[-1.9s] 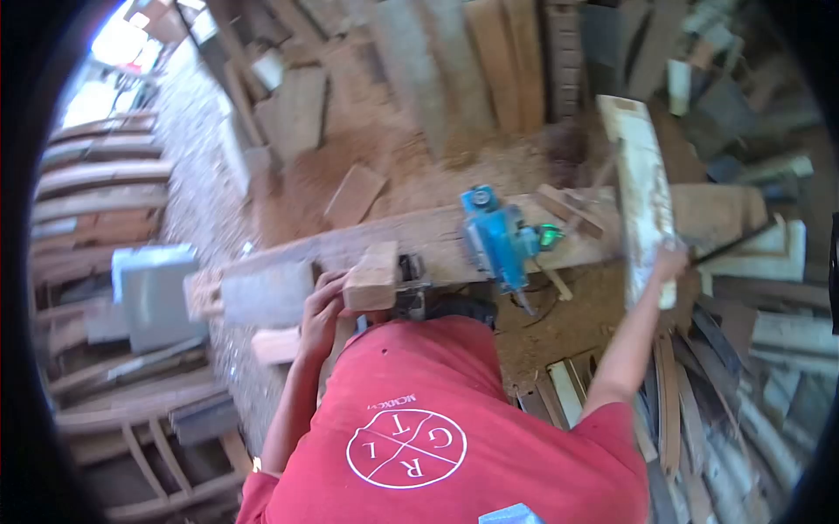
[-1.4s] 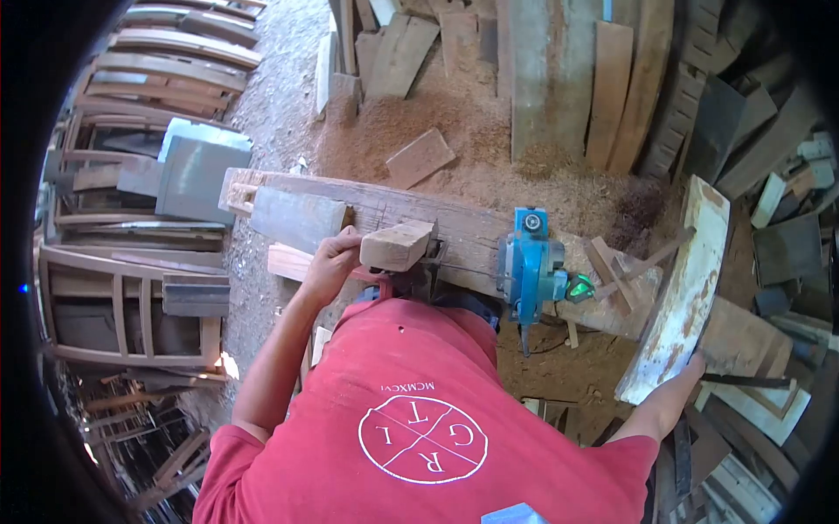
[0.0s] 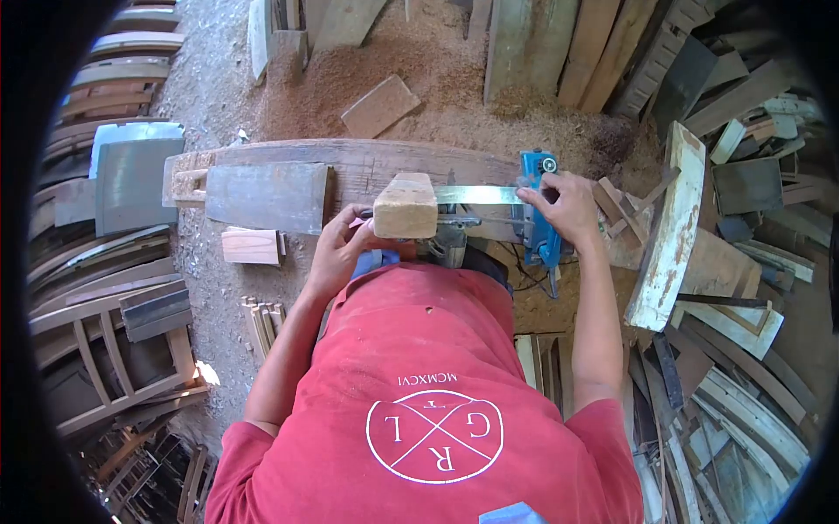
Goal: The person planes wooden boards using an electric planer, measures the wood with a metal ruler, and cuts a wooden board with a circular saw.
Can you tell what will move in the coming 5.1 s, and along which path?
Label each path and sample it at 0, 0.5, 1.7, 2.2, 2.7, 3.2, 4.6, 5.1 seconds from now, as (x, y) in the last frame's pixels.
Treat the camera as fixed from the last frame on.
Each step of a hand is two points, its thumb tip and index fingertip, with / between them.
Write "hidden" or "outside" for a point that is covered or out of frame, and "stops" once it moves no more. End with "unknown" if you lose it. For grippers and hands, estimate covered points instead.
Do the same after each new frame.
metal try square ruler: (492, 195) (477, 201) (468, 198) (501, 193) (509, 197) (541, 186) (674, 277) (674, 277)
red circular saw with wooden guide: (422, 233) (419, 242) (413, 243) (427, 240) (431, 245) (439, 248) (435, 245) (434, 243)
right hand: (520, 194)/(546, 198) (510, 199)/(537, 204) (501, 199)/(532, 205) (532, 199)/(560, 213) (540, 203)/(567, 217) (570, 201)/(586, 219) (494, 234)/(492, 221) (495, 232)/(485, 219)

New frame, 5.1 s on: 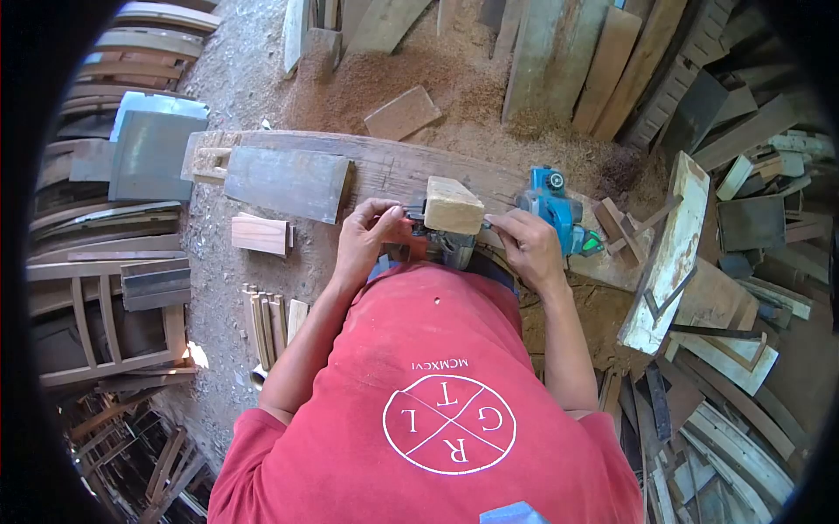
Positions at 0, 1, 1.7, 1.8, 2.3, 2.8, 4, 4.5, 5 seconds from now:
red circular saw with wooden guide: (443, 236) (440, 229) (435, 223) (434, 224) (431, 222) (437, 230) (431, 219) (407, 211) (386, 202)
left hand: (397, 210)/(401, 211) (427, 228)/(410, 215) (424, 227)/(406, 218) (423, 223)/(403, 214) (421, 226)/(406, 219) (420, 225)/(407, 223) (416, 208)/(399, 199) (377, 218)/(382, 182) (361, 250)/(366, 207)
right hand: (500, 232)/(492, 219) (493, 222)/(489, 212) (493, 220)/(488, 210) (493, 220)/(487, 210) (493, 219)/(490, 211) (494, 221)/(489, 211) (486, 217)/(481, 207) (466, 213)/(459, 205) (354, 270)/(379, 244)

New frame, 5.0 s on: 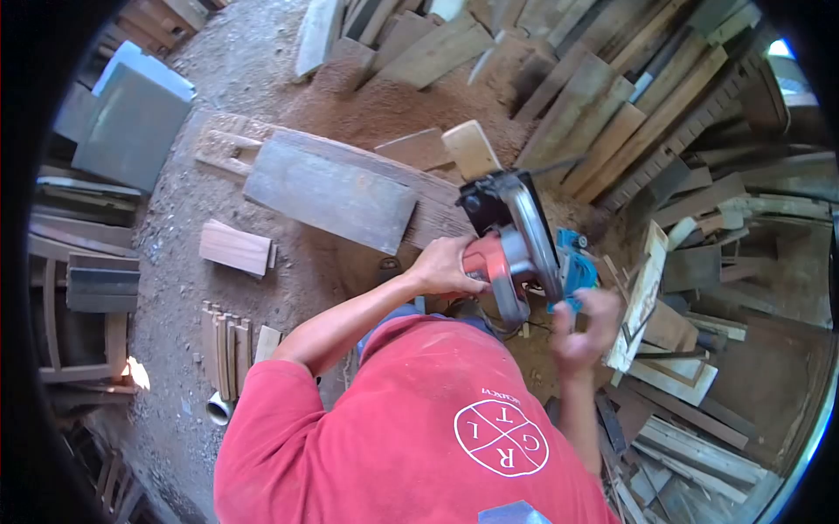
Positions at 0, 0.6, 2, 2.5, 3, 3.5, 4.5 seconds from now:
red circular saw with wooden guide: (509, 249) (478, 246) (423, 292) (411, 292) (400, 289) (384, 282) (338, 268)
left hand: (483, 288)/(475, 248) (464, 301)/(454, 302) (379, 282)/(358, 269) (371, 283)/(345, 266) (360, 280)/(337, 265) (344, 275)/(325, 262) (304, 257)/(288, 247)
right hand: (548, 306)/(582, 288) (494, 261)/(508, 236) (415, 311)/(421, 293) (411, 312)/(417, 296) (402, 306)/(408, 293) (385, 299)/(390, 286) (334, 281)/(337, 265)

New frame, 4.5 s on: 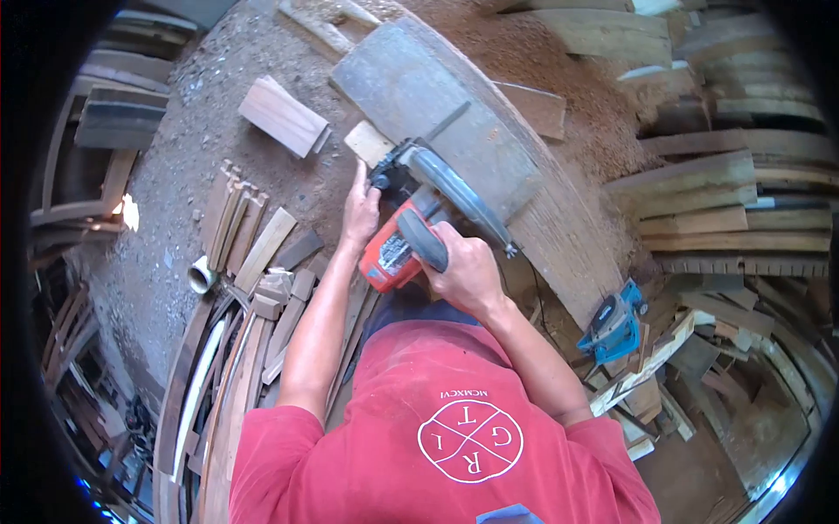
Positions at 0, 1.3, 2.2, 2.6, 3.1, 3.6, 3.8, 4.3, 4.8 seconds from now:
red circular saw with wooden guide: (419, 227) (446, 238) (471, 262) (471, 261) (468, 257) (458, 250) (461, 246) (441, 229) (424, 215)
left hand: (376, 184)/(358, 160) (385, 202)/(376, 180) (426, 242)/(422, 231) (423, 234)/(421, 228) (428, 236)/(424, 222) (412, 229)/(405, 208) (404, 219)/(396, 189) (389, 202)/(383, 173) (378, 173)/(360, 153)
right hand: (418, 256)/(431, 237) (461, 284)/(464, 264) (490, 312)/(492, 296) (488, 311)/(495, 296) (477, 314)/(486, 292) (470, 306)/(476, 285) (479, 299)/(481, 285) (453, 282)/(455, 262) (434, 266)/(432, 237)

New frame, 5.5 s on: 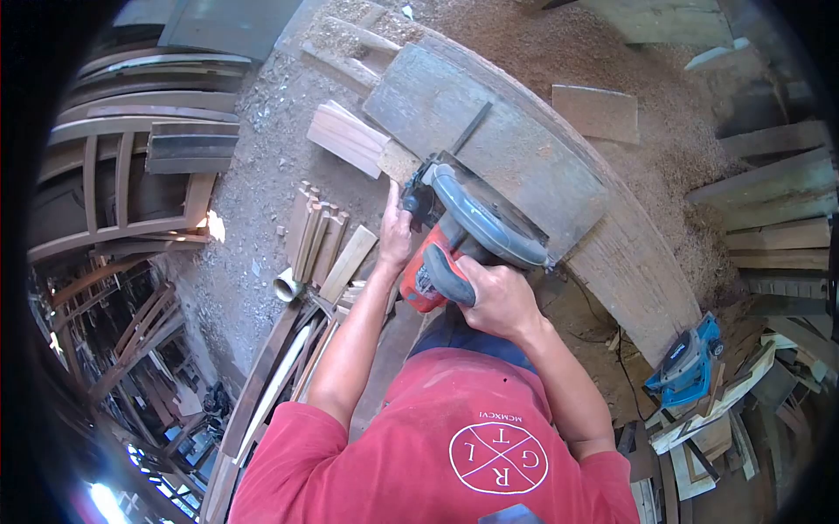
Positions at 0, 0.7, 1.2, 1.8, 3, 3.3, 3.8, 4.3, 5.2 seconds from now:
red circular saw with wooden guide: (456, 244) (437, 225) (422, 215) (408, 204) (386, 186) (380, 182) (371, 174) (357, 164) (135, 175)
left hand: (410, 200)/(401, 181) (390, 189)/(378, 164) (377, 177)/(369, 158) (367, 169)/(361, 148) (345, 156)/(340, 135) (339, 151)/(334, 134) (332, 149)/(326, 130) (324, 141)/(323, 125) (281, 253)/(274, 237)
right hand: (462, 297)/(460, 270) (446, 279)/(437, 252) (429, 268)/(422, 239) (406, 251)/(404, 225) (374, 235)/(376, 201) (367, 228)/(369, 197) (360, 217)/(356, 186) (346, 201)/(338, 172) (142, 189)/(137, 156)

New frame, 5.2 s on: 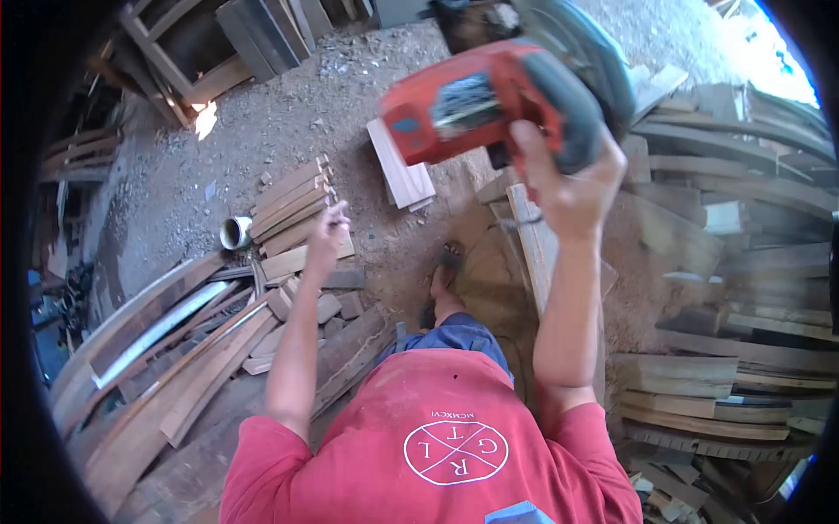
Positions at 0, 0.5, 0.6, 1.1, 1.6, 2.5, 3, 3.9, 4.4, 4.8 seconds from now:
red circular saw with wooden guide: (511, 94) outside outside (691, 505) (652, 435) (599, 458) (575, 463) (587, 500) (497, 520) (456, 473)
wide grey wooden board: (540, 249) (540, 249) (540, 249) (540, 249) (540, 249) (560, 279) (570, 284) (552, 247) (554, 251) (573, 299)
thin wooden offcut strip: hidden (484, 393) (484, 393) (544, 352) (643, 180) (538, 89) stops
left hand: (345, 226)/(345, 205) (539, 306)/(455, 252) (574, 337)/(519, 282) (512, 326)/(509, 310) (571, 200)/(530, 163) (583, 286)/(560, 271) (585, 289)/(571, 285) (579, 255)/(554, 225) (570, 248)/(547, 235) (586, 301)/(570, 290)
right hand: (519, 125)/(536, 95) outside outside outside (648, 457)/(659, 447) (601, 474)/(609, 470) (578, 476)/(578, 477) (579, 510)/(579, 510) outside (457, 481)/(454, 482)

